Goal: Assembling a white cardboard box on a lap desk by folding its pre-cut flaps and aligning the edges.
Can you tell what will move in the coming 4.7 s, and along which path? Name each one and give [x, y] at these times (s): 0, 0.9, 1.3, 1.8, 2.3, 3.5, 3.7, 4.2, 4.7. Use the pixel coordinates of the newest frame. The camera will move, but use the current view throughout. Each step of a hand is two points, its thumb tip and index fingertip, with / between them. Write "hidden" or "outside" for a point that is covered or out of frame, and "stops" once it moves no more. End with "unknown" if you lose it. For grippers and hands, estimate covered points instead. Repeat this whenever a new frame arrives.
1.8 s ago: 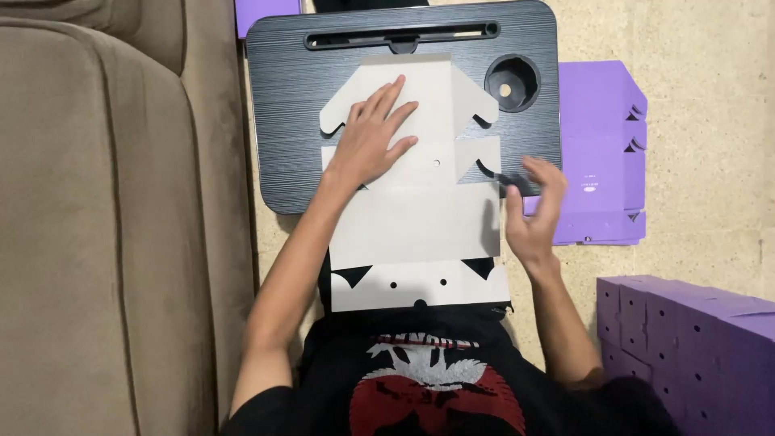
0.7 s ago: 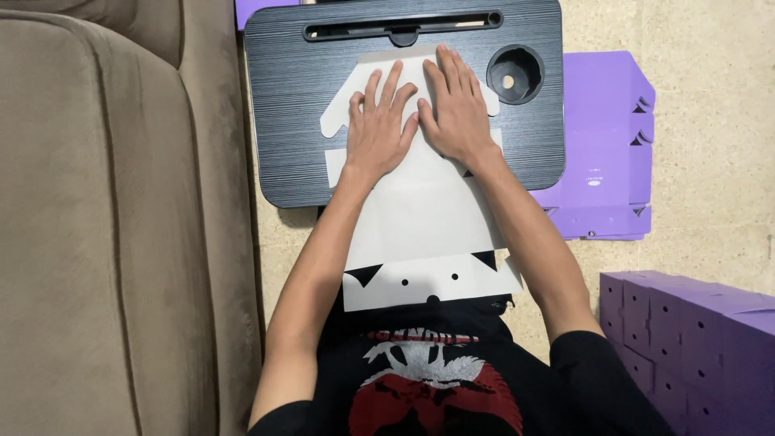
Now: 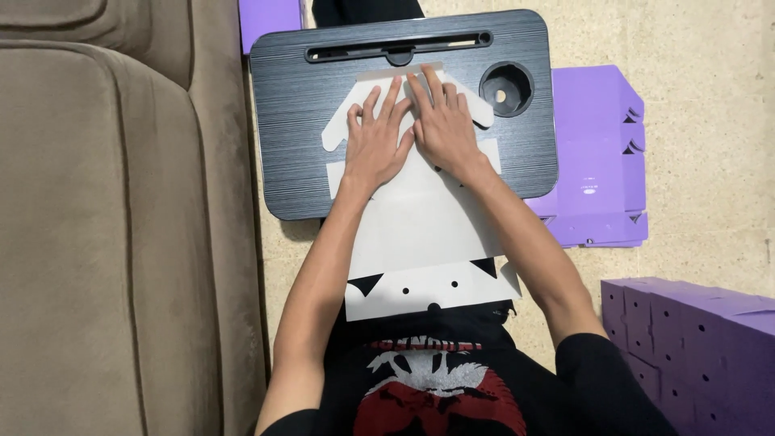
left hand: [411, 128]/[410, 103] [410, 133]/[413, 95] [410, 130]/[405, 86] [411, 130]/[391, 88] [409, 125]/[387, 84] [404, 133]/[388, 87] [402, 121]/[389, 84] [394, 124]/[388, 85] [401, 122]/[390, 84]
right hand: [419, 120]/[411, 75] [423, 113]/[409, 71] [422, 113]/[409, 82] [419, 102]/[417, 83] [432, 88]/[430, 80] [386, 97]/[379, 70] [416, 91]/[403, 73] [387, 100]/[385, 69] [419, 93]/[416, 78]

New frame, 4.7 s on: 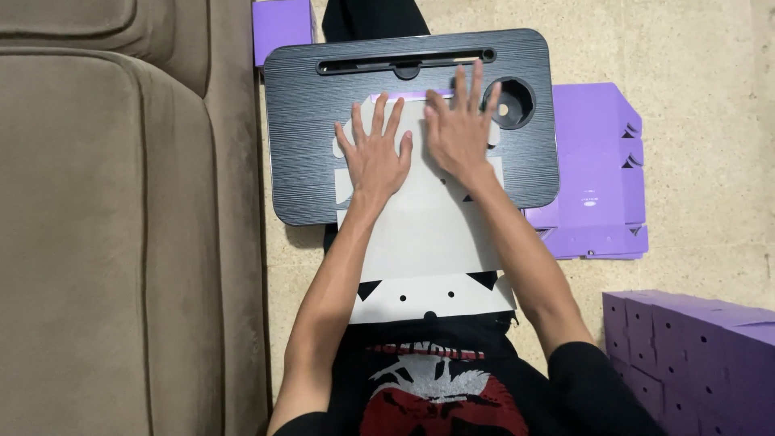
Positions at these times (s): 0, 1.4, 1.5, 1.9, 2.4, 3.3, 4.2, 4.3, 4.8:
left hand: [408, 134]/[399, 98] [396, 132]/[396, 98] [397, 132]/[397, 98] [396, 134]/[401, 103] [402, 136]/[399, 113] [420, 118]/[416, 113] [425, 135]/[434, 118] [426, 134]/[437, 114] [431, 133]/[441, 109]
right hand: [426, 106]/[424, 92] [419, 109]/[407, 87] [428, 111]/[417, 89] [447, 110]/[433, 98] [496, 105]/[483, 100] [444, 141]/[444, 131] [452, 90]/[479, 54] stops

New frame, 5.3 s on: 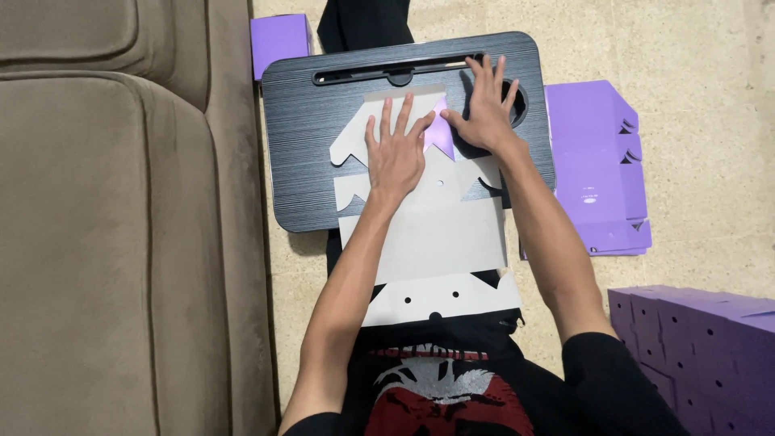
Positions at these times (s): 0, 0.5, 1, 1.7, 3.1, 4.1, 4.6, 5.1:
right hand: [442, 112]/[467, 61] [447, 153]/[463, 87] [446, 93]/[477, 44] [445, 136]/[469, 80] [435, 183]/[448, 158] [435, 137]/[445, 103] [440, 176]/[447, 149] [446, 187]/[451, 167]

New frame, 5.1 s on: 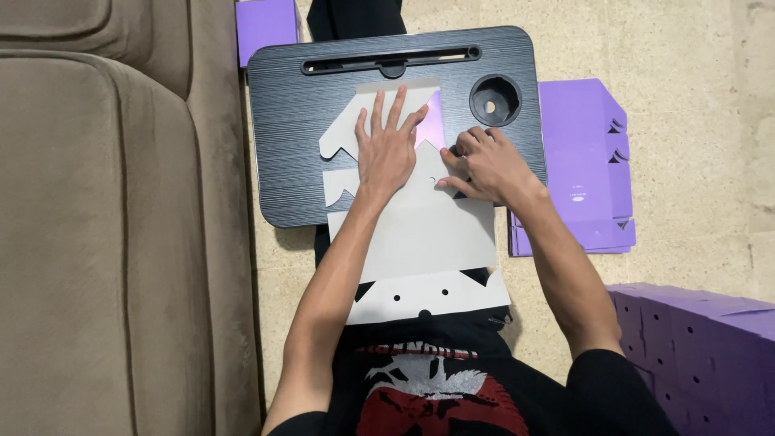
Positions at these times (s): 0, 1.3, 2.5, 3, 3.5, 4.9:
left hand: [411, 129]/[427, 110] [379, 114]/[387, 87] [373, 136]/[381, 119] [375, 133]/[370, 106] [377, 159]/[371, 106] [372, 158]/[371, 112]
right hand: [440, 183]/[445, 163] [394, 166]/[408, 122] [399, 164]/[389, 134] stops

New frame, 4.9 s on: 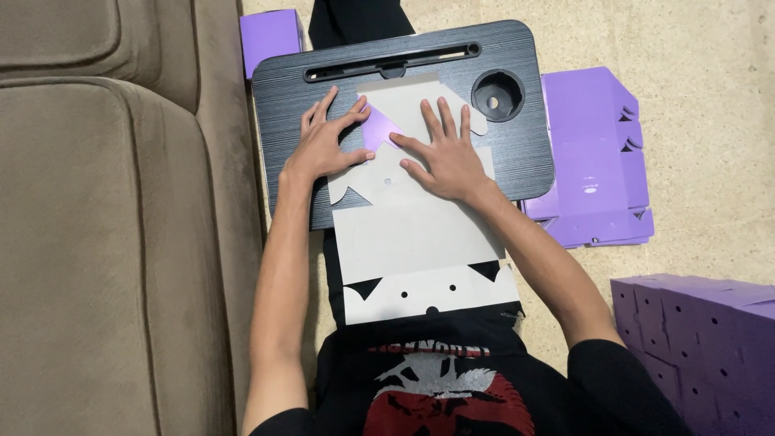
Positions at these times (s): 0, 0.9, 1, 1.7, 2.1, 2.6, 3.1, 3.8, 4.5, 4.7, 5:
white and purple cardboard box blank: [415, 201] [416, 201] [416, 202] [415, 202] [416, 201] [415, 201] [414, 199] [413, 194] [410, 176] stops
left hand: [374, 160]/[370, 114] [383, 147]/[371, 111] [383, 150]/[371, 111] [386, 164]/[371, 110] [382, 123]/[372, 108] [386, 156]/[371, 106] [378, 145]/[363, 105] [349, 140]/[324, 85] [333, 146]/[351, 134] [368, 142]/[368, 134] [425, 170]/[425, 130]
right hand: [399, 161]/[393, 138] [399, 162]/[393, 138] [399, 162]/[393, 138] [399, 161]/[393, 137] [399, 161]/[396, 137] [400, 161]/[395, 137] [412, 149]/[410, 123] [427, 138]/[446, 90] [445, 131]/[452, 136] [447, 139]/[445, 146] [459, 147]/[440, 154]

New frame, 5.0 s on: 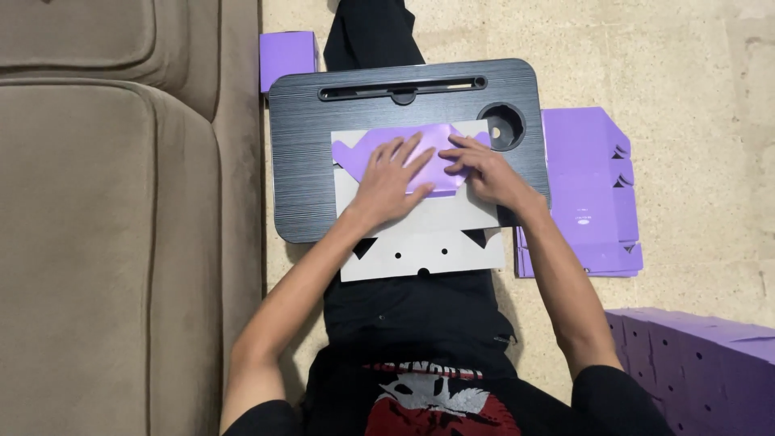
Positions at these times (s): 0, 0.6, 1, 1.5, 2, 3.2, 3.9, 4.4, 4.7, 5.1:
left hand: [432, 189]/[434, 152] [426, 189]/[432, 155] [422, 185]/[424, 167] [422, 187]/[420, 173] [422, 180]/[423, 168] [422, 183]/[435, 160] [428, 179]/[434, 158] [429, 181]/[438, 152] [428, 181]/[430, 162] [427, 179]/[437, 151]
right hand: [467, 170]/[448, 175] [444, 155]/[431, 148] [387, 130]/[390, 122] [371, 133]/[382, 112] [399, 125]/[401, 103] [425, 135]/[450, 79] [382, 129]/[409, 73] [421, 127]/[444, 79] [365, 130]/[383, 67] [411, 129]/[437, 64]

